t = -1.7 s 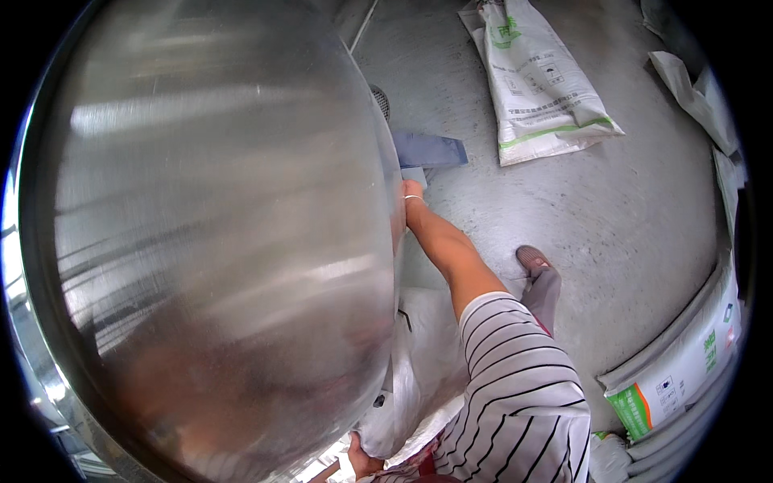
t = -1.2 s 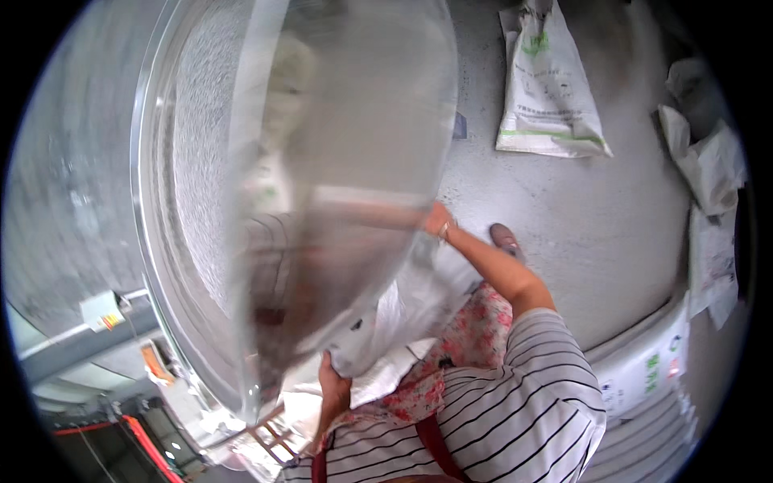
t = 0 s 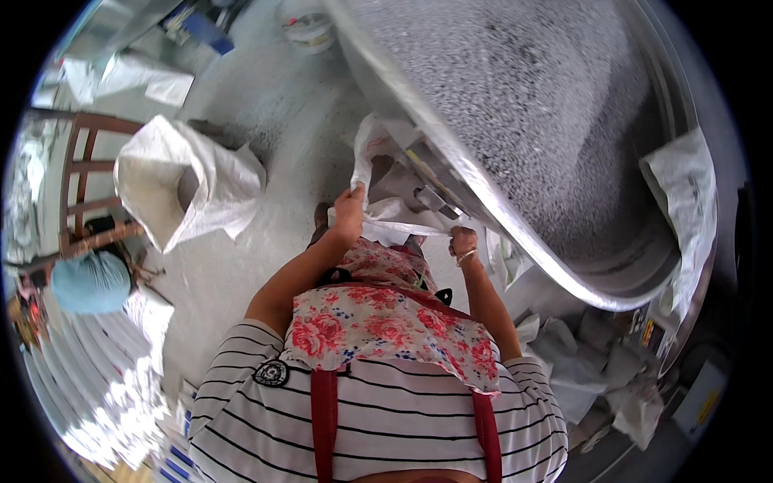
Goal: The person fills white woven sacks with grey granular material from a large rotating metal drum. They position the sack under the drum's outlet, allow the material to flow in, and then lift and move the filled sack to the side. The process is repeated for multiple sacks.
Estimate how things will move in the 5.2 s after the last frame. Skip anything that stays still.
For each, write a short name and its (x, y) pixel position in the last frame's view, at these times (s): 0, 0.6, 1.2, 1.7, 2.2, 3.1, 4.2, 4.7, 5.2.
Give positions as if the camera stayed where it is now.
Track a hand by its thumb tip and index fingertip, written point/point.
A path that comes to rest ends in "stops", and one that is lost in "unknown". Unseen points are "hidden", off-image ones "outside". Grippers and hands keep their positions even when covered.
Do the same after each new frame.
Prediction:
white woven sack with red and blue print: (393, 193) (405, 209) (391, 219) (385, 222) (385, 208) (384, 205) (385, 207) (382, 210) (385, 202)
left hand: (360, 184)/(364, 189) (372, 209)/(370, 210) (364, 201)/(365, 209) (364, 204)/(367, 208) (367, 205)/(367, 208) (371, 207)/(376, 215) (362, 206)/(364, 211) (360, 206)/(359, 213) (368, 212)/(364, 215)
right hand: (452, 232)/(451, 239) (452, 244)/(452, 238) (428, 236)/(433, 221) (416, 222)/(417, 205) (428, 216)/(432, 228) (435, 217)/(447, 236) (433, 215)/(441, 238) (426, 219)/(423, 213) (432, 206)/(429, 206)

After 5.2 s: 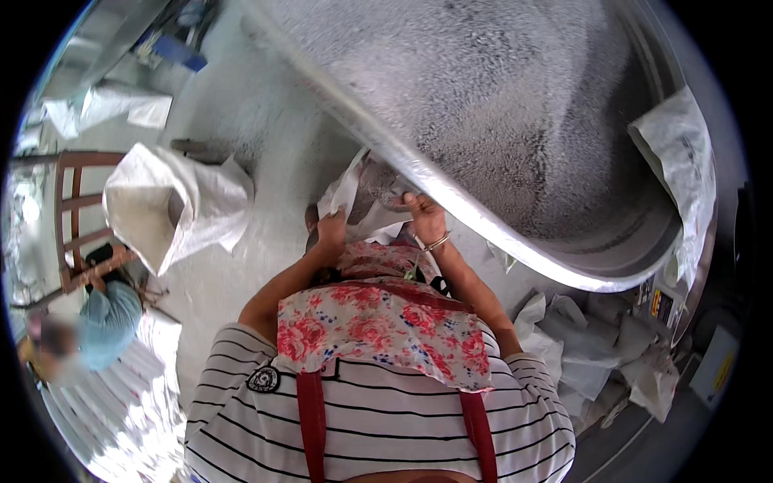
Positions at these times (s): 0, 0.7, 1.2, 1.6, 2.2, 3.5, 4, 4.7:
white woven sack with red and blue print: (362, 199) (362, 198) (363, 203) (364, 204) (353, 242) (305, 247) (301, 254) (293, 272)
metal outlet gate with handle: (399, 199) (409, 196) (405, 185) stops
left hand: (346, 212)/(343, 215) (344, 209)/(347, 214) (325, 234)/(329, 237) (331, 228)/(335, 231) (314, 281)/(318, 277) (262, 300)/(268, 293) (276, 296)/(274, 277) (277, 305)/(279, 297)
right hand: (407, 197)/(405, 198) (421, 202)/(425, 207) (397, 242)/(399, 249) (407, 239)/(408, 245) (396, 298)/(401, 305) (338, 269)/(332, 263) (347, 270)/(340, 254) (325, 311)/(327, 297)

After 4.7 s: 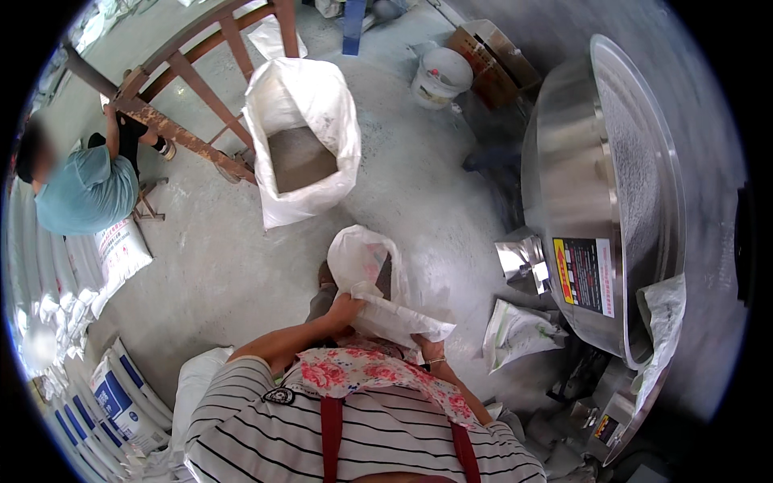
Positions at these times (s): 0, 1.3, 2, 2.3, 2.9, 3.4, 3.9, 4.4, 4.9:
white woven sack with red and blue print: (377, 287) (321, 211) (568, 118) hidden hidden hidden hidden hidden hidden
left hand: (364, 309)/(362, 302) (240, 203)/(233, 201) (585, 57)/(594, 58) (608, 91)/(617, 96) (618, 75)/(620, 81) (594, 147)/(593, 151) (584, 182)/(586, 187) (590, 177)/(591, 180) (608, 158)/(610, 162)
right hand: (412, 336)/(416, 325) (616, 260)/(633, 255) (614, 253)/(622, 256) (613, 258)/(622, 262) (612, 262)/(618, 266) (623, 266)/(619, 270) stops

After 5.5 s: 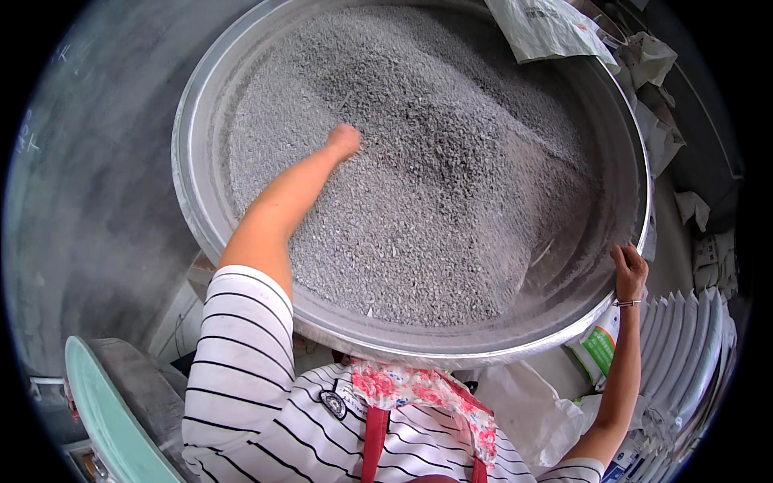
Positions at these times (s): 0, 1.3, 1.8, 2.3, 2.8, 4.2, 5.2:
small grey plastic strip: hidden (382, 100) (389, 82) (332, 120) hidden hidden (588, 292)
left hand: (351, 140)/(355, 140) (376, 109)/(373, 113) (374, 79)/(375, 90) (332, 119)/(336, 116) (340, 150)/(337, 147) (485, 188)/(476, 219) (587, 277)/(583, 283)
right hand: (618, 247)/(619, 256) (618, 258)/(620, 268) (618, 254)/(620, 262) (612, 254)/(614, 262) (614, 255)/(616, 265) (619, 286)/(620, 274) (560, 115)/(554, 115)

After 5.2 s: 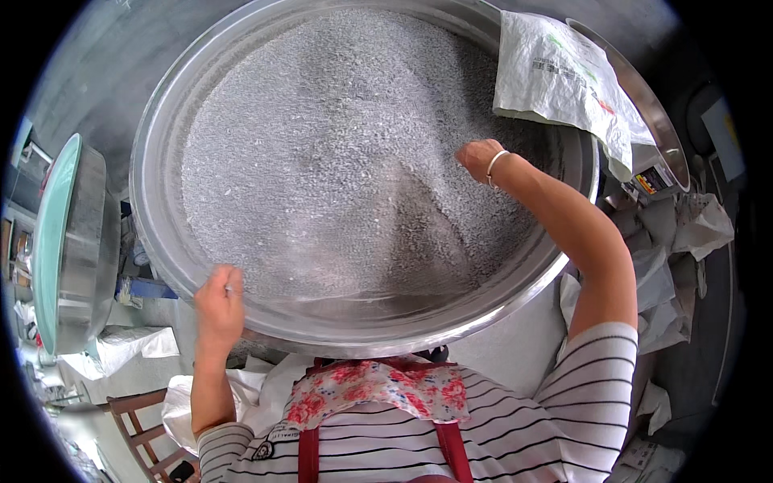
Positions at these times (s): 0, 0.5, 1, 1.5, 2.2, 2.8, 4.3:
small grey plastic strip: (228, 289) (433, 301) (419, 299) (420, 299) (417, 300) (420, 372) (455, 336)
left hand: (238, 276)/(235, 279) (431, 286)/(424, 290) (414, 282)/(407, 293) (414, 286)/(406, 296) (410, 286)/(402, 291) (439, 351)/(449, 337) (437, 352)/(438, 347)
right hand: (471, 165)/(466, 162) (462, 112)/(458, 112) (396, 105)/(394, 102) (394, 108)/(393, 106) (437, 112)/(440, 112) (481, 338)/(486, 342) (440, 321)/(434, 333)

